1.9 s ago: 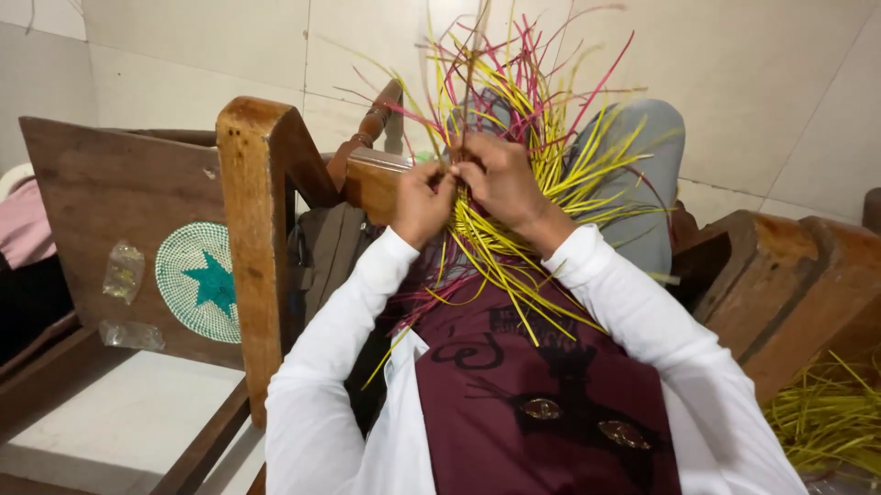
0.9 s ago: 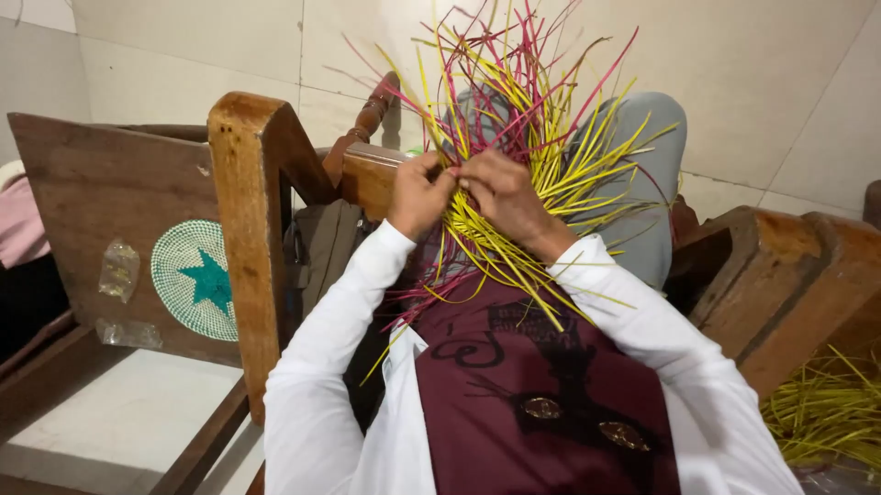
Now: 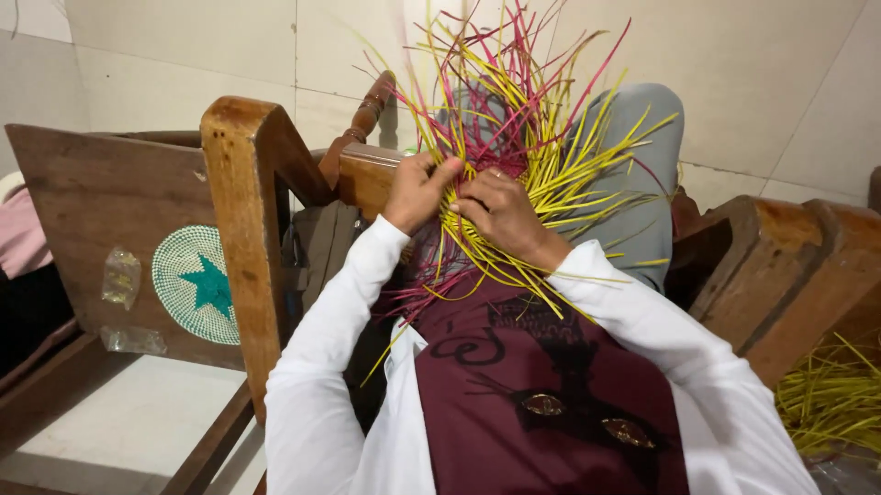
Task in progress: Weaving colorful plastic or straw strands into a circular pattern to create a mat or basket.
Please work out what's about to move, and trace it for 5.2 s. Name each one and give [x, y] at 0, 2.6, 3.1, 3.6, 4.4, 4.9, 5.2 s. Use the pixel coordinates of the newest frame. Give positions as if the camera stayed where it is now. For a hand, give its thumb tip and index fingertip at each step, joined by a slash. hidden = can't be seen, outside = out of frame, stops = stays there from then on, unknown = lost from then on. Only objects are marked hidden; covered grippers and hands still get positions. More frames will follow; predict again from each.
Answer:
tied bundle of yellow strands: [831, 401] [819, 455] [860, 469] [832, 449] outside [869, 482] outside
right hand: [451, 201]/[459, 199] [852, 463]/[844, 490] [860, 482]/[862, 481] [817, 475]/[830, 471] outside [781, 475]/[804, 473] outside

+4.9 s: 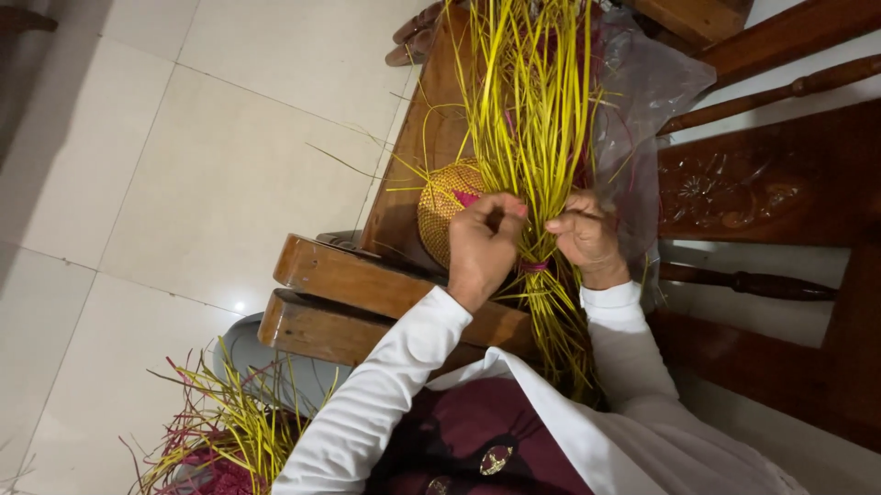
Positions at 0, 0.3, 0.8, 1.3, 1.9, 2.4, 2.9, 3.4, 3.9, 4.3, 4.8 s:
tied bundle of yellow strands: [537, 179] [535, 179] [546, 180] [517, 170] stops
single yellow strand: hidden hidden [341, 200] outside [287, 452] [271, 360] [271, 332] [268, 431] [18, 486] [205, 473] outside
left hand: [523, 210]/[524, 205] [522, 199]/[530, 205] [327, 290]/[349, 278] [318, 405]/[326, 397] outside outside [278, 473]/[294, 460] outside outside outside outside
right hand: [555, 226]/[550, 209] [542, 223]/[536, 202] [560, 196]/[590, 206] [347, 343]/[347, 353] [291, 366]/[297, 384] [289, 222]/[292, 227] [266, 441]/[280, 424] [271, 255]/[280, 258] [227, 463]/[218, 472] [255, 432]/[258, 429] outside

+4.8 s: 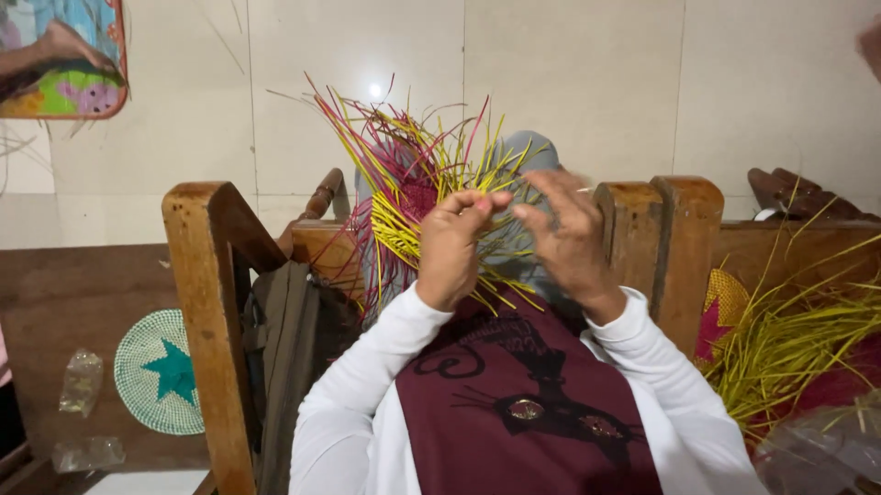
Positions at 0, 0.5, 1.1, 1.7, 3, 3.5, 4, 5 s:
single yellow strand: [507, 187] [491, 193] [529, 198] [195, 199] [456, 257] hidden hidden hidden
left hand: [489, 199]/[486, 194] [483, 206]/[482, 194] [502, 212]/[510, 218] [311, 145]/[326, 152] [386, 195]/[386, 201] [385, 202]/[386, 208] [387, 198]/[391, 211] [392, 201]/[389, 204]
right hand: [511, 208]/[523, 179] [505, 205]/[503, 196] [545, 191]/[537, 186] [688, 122]/[668, 105] [396, 210]/[397, 207] [381, 175]/[382, 177] [406, 204]/[417, 204] [380, 219]/[376, 214]

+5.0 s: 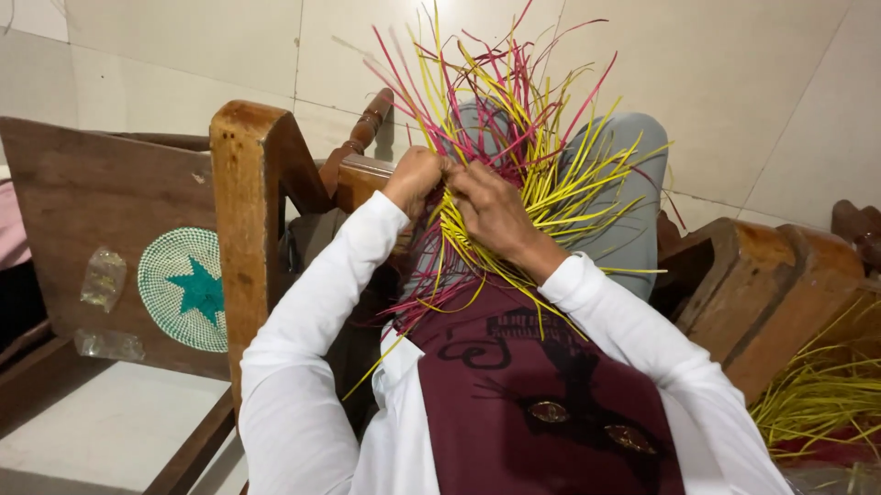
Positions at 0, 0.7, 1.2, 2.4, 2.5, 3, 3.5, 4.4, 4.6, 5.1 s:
right hand: [454, 197]/[451, 192] [524, 155]/[526, 173] [475, 187]/[472, 180] [481, 188]/[477, 179] [481, 189]/[477, 179] [474, 186]/[476, 187] [478, 182]/[478, 189] [475, 187]/[465, 173] [472, 206]/[463, 197] [476, 195]/[475, 193]

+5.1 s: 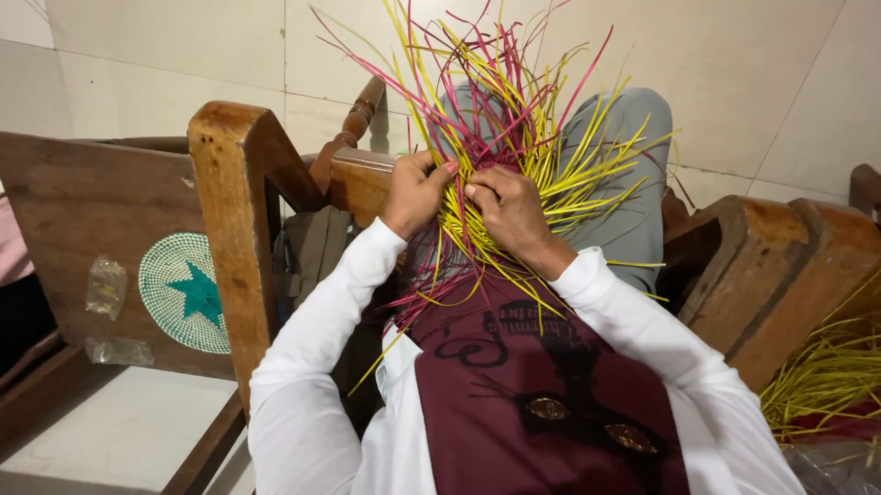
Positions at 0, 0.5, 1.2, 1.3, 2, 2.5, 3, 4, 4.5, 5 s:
unfinished pink and yellow weaving: [491, 179] [487, 189] [481, 192] [480, 194] [474, 195] stops
left hand: [455, 163]/[460, 166] [445, 171]/[449, 168] [438, 175]/[444, 176] [435, 178]/[440, 180] [433, 177]/[435, 187] [436, 180]/[438, 185] [427, 182]/[434, 187] [434, 180]/[438, 175] [439, 180]/[441, 181] [430, 175]/[434, 174]
right hand: [467, 187]/[466, 185] [460, 156]/[460, 162] [446, 183]/[437, 167] [446, 186]/[437, 171] [450, 188]/[436, 168] [450, 182]/[436, 169] [440, 185]/[422, 174] [441, 180]/[434, 171] [438, 165]/[435, 169] [436, 178]/[423, 169]

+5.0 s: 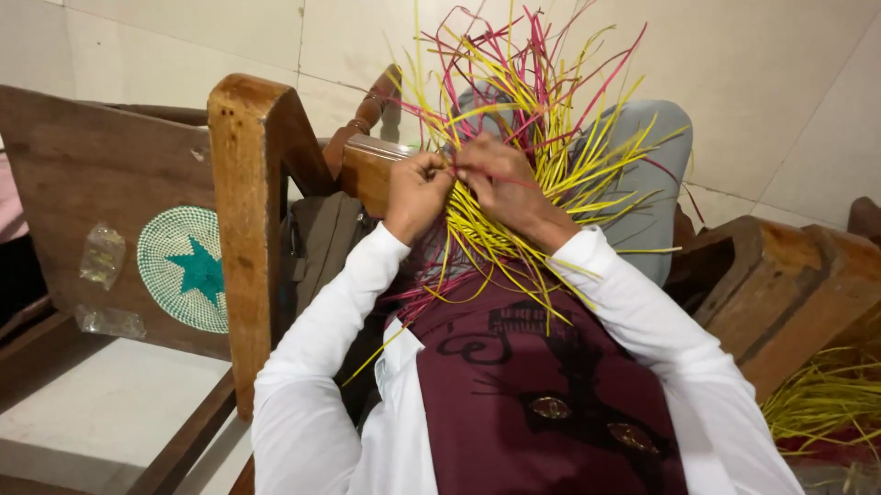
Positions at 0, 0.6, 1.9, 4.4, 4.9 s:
unfinished pink and yellow weaving: [493, 186] [495, 181] [509, 177] hidden hidden
left hand: [449, 168]/[453, 167] [453, 167]/[456, 175] [459, 168]/[460, 148] unknown
right hand: [458, 171]/[447, 161] [463, 175]/[461, 175] [470, 207]/[459, 194] outside outside

